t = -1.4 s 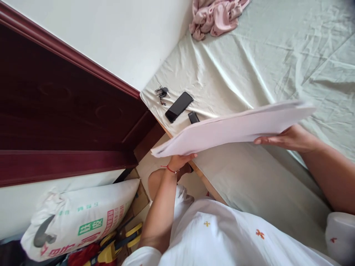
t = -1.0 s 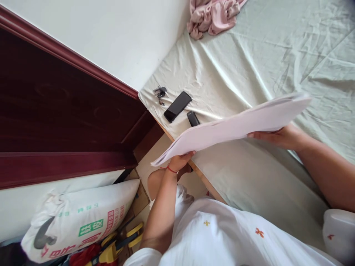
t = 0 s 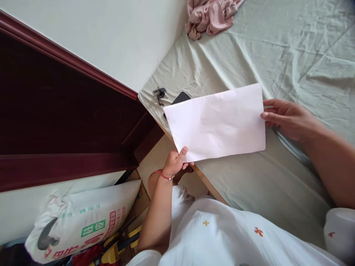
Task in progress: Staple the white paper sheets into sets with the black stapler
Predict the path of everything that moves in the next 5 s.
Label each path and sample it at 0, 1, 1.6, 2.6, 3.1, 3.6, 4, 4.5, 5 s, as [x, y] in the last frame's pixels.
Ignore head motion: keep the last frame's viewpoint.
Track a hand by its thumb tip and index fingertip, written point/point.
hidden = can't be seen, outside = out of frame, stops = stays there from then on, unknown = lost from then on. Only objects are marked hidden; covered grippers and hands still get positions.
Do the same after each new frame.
stack of white paper sheets: [218, 124] [258, 165] [255, 158] [253, 157] [255, 156] [256, 157] [251, 151] [244, 149] [248, 152]
left hand: [189, 146]/[191, 158] [211, 147]/[204, 151] [198, 137]/[195, 137] [189, 142]/[195, 127] [191, 145]/[197, 130] [194, 140]/[183, 128] [203, 149]/[203, 160] [205, 148]/[203, 153] [202, 147]/[201, 148]
right hand: [255, 120]/[250, 115] [243, 129]/[257, 136] [242, 125]/[254, 132] [248, 122]/[255, 130] [248, 122]/[258, 129] [250, 128]/[251, 133] [249, 122]/[250, 127] [248, 129]/[245, 125] [247, 126]/[246, 124]

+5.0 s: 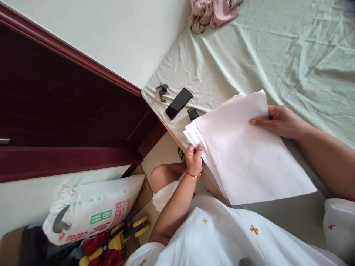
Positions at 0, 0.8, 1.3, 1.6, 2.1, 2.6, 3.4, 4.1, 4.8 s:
stack of white paper sheets: [248, 149] [250, 153] [254, 157] [249, 156] [245, 149] [249, 147] [248, 149] stops
left hand: [201, 143]/[202, 145] [190, 143]/[198, 145] unknown
right hand: [248, 123]/[247, 121] [248, 125]/[248, 126] [248, 126]/[249, 128] [247, 129]/[248, 128] [248, 120]/[247, 119] [249, 118]/[249, 119] [249, 119]/[248, 116] [250, 119]/[254, 120] [252, 119]/[257, 120]

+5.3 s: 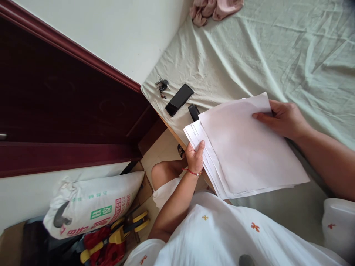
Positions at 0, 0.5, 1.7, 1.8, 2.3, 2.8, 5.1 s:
stack of white paper sheets: [248, 147] [247, 146] [249, 148] [251, 150] [251, 147] [207, 113] [237, 128]
left hand: [203, 140]/[201, 136] [204, 140]/[201, 135] [204, 142]/[202, 135] [205, 142]/[204, 136] [217, 143]/[213, 140] [181, 126]/[178, 125] [197, 144]/[193, 134]

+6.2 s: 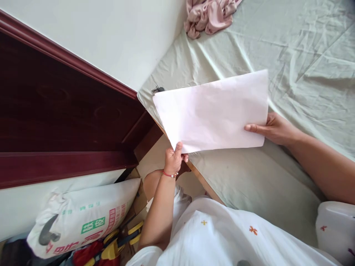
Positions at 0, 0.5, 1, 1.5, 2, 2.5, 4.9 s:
stack of white paper sheets: [215, 114] [237, 145] [250, 158] [249, 155] [235, 136] [236, 134] [251, 160]
left hand: [182, 141]/[184, 149] [192, 147]/[187, 163] [207, 146]/[198, 158] [206, 146]/[198, 157] [213, 148]/[207, 156] [214, 147]/[205, 159] [202, 138]/[203, 137]
right hand: [245, 129]/[241, 126] [259, 124]/[247, 122] [254, 141]/[250, 132] [247, 136]/[247, 136] [244, 120]/[245, 123] [249, 116]/[265, 123] unknown

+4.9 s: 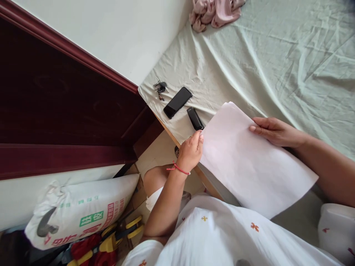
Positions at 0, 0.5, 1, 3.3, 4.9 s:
stack of white paper sheets: [254, 159] [254, 159] [255, 162] [236, 135] [253, 160]
left hand: [205, 136]/[205, 134] [203, 136]/[199, 146] [205, 137]/[192, 148] unknown

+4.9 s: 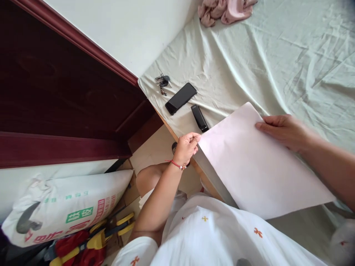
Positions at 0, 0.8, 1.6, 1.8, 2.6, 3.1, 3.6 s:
stack of white paper sheets: [258, 163] [252, 155] [255, 154] [256, 154] [253, 150] [251, 136] [246, 148]
left hand: [206, 134]/[201, 140] [197, 128]/[197, 128] [200, 128]/[199, 119] [199, 126]/[199, 120] [201, 127]/[200, 121] [194, 142]/[200, 145] [211, 149]/[203, 159]

